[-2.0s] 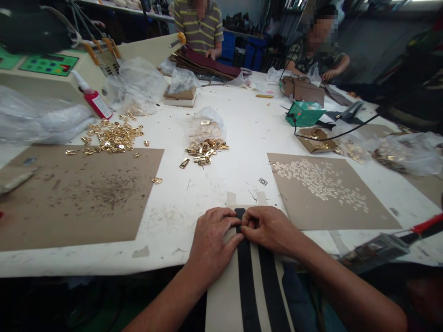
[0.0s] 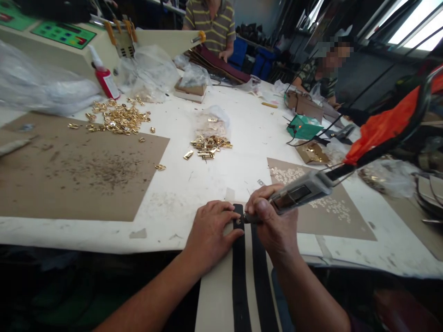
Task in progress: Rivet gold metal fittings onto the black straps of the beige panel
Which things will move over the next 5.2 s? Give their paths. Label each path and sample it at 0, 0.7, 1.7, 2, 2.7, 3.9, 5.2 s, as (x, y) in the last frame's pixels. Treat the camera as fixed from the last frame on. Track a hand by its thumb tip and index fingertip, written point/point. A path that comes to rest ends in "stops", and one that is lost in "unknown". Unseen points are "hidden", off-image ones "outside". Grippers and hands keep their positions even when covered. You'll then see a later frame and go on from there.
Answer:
beige panel with black straps: (237, 275) (236, 273) (236, 272) (235, 271) (233, 265) (242, 282) (240, 273)
gray electric screwdriver: (294, 196) (291, 198) (292, 197) (291, 200) (277, 195) (327, 240) (327, 240)
right hand: (258, 202)/(261, 200) (253, 203)/(258, 203) (252, 202)/(258, 202) (250, 202)/(257, 205) (238, 204)/(246, 205) (345, 261)/(372, 246) (247, 226)/(246, 227)

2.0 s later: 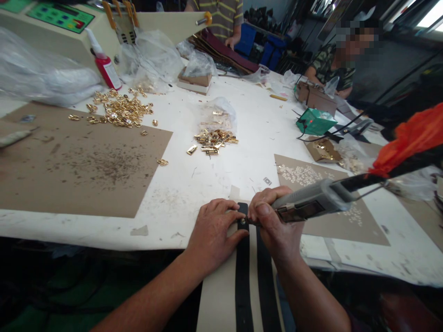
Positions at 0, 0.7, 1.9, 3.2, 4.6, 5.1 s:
beige panel with black straps: (239, 275) (237, 269) (246, 286) (243, 277) (252, 249) (252, 246)
gray electric screwdriver: (305, 204) (288, 197) (338, 242) stops
left hand: (247, 230)/(247, 217) (244, 228)/(244, 217) (245, 232)/(246, 216) (243, 233)/(244, 214) (240, 223)/(241, 206) (237, 208)/(220, 182)
right hand: (258, 204)/(265, 208) (244, 206)/(253, 207) (365, 275)/(398, 260) (252, 227)/(251, 228) (262, 228)/(260, 227) (261, 228)/(259, 225)

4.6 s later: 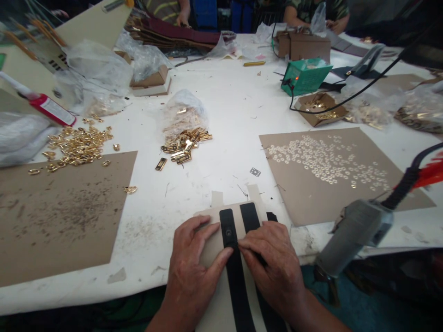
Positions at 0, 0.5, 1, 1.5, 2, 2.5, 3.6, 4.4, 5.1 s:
beige panel with black straps: (234, 281) (229, 281) (236, 285) (235, 285) (231, 306) (224, 296) (200, 302) (223, 282) (224, 288)
left hand: (220, 244)/(216, 225) (206, 232)/(182, 204) (224, 271)/(226, 273) (223, 277)/(224, 283) (219, 300)/(225, 302) (211, 288)/(218, 292) (202, 266)/(207, 277) (214, 221)/(214, 226) (218, 236)/(225, 227)
right hand: (247, 245)/(240, 247) (246, 244)/(239, 246) (256, 285)/(250, 290) (251, 280)/(245, 284) (242, 240)/(237, 244) (232, 238)/(229, 241) (261, 271)/(248, 275) (237, 267)/(231, 268) (237, 266)/(230, 267)

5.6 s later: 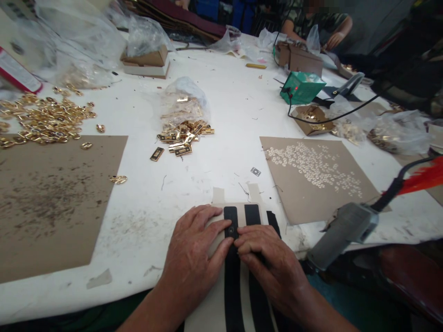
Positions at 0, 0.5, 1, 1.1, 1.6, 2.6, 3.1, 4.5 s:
beige panel with black straps: (230, 281) (226, 286) (224, 290) (226, 290) (228, 298) (226, 295) (227, 309) (226, 310)
gray electric screwdriver: (342, 235) (342, 235) (342, 235) (342, 235) (342, 235) (329, 231) (313, 226) (294, 220)
left hand: (223, 235)/(231, 223) (225, 237)/(229, 227) (226, 238)/(228, 229) (226, 238)/(228, 227) (225, 238)/(230, 229) (230, 254)/(227, 239) (229, 245)/(230, 233) (229, 243)/(229, 231)
right hand: (244, 254)/(241, 257) (239, 232)/(238, 238) (232, 233)/(232, 238) (233, 232)/(232, 235) (285, 254)/(286, 255) unknown

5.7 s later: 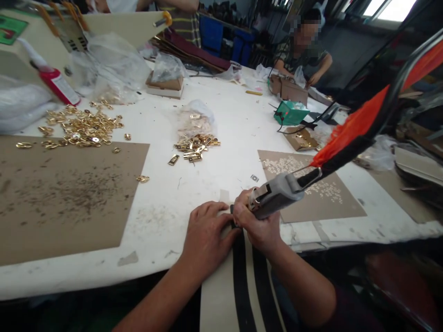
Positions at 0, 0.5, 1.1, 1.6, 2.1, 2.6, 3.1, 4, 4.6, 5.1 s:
beige panel with black straps: (239, 277) (238, 279) (238, 286) (245, 285) (255, 294) (265, 305) (258, 314) (203, 286) (177, 258) (184, 241)
gray electric screwdriver: hidden hidden (272, 192) (328, 202) (302, 213) (309, 210) stops
small round metal stud: hidden hidden (237, 224) (236, 232) (236, 232) (238, 239) (242, 239) (250, 238) (238, 226) (240, 228)
left hand: (235, 230)/(236, 220) (236, 230)/(236, 221) (236, 234)/(238, 222) (228, 226)/(218, 203) (235, 231)/(218, 210) (241, 242)/(235, 237) (239, 259)/(236, 255) (179, 225)/(173, 218) (176, 193)/(174, 194) (185, 206)/(187, 192)

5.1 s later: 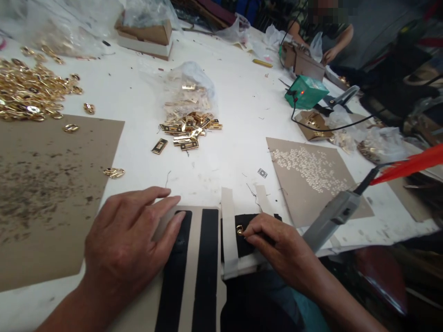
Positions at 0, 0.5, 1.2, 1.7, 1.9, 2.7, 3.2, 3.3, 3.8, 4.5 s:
beige panel with black straps: (174, 279) (173, 273) (168, 275) (167, 271) (166, 269) (170, 277) (173, 288) (172, 295) outside outside
small round metal stud: (244, 234) (245, 234) (246, 234) (245, 234) (244, 233) (250, 217) (253, 195) (255, 201) (234, 224) hidden
left hand: (176, 217)/(178, 200) (190, 228)/(196, 223) (192, 230)/(193, 226) (190, 230)/(194, 228) (190, 231)/(195, 228) (193, 230)/(196, 227) (192, 229)/(194, 226) (192, 229)/(194, 225) (145, 319)/(146, 296) outside
right hand: (250, 237)/(247, 241) (246, 237)/(247, 241) (243, 234)/(245, 241) (239, 234)/(244, 237) (238, 233)/(244, 237) (249, 216)/(250, 220) (261, 201)/(257, 197) (259, 214)/(254, 210) (251, 247)/(247, 244) (244, 285)/(250, 273)

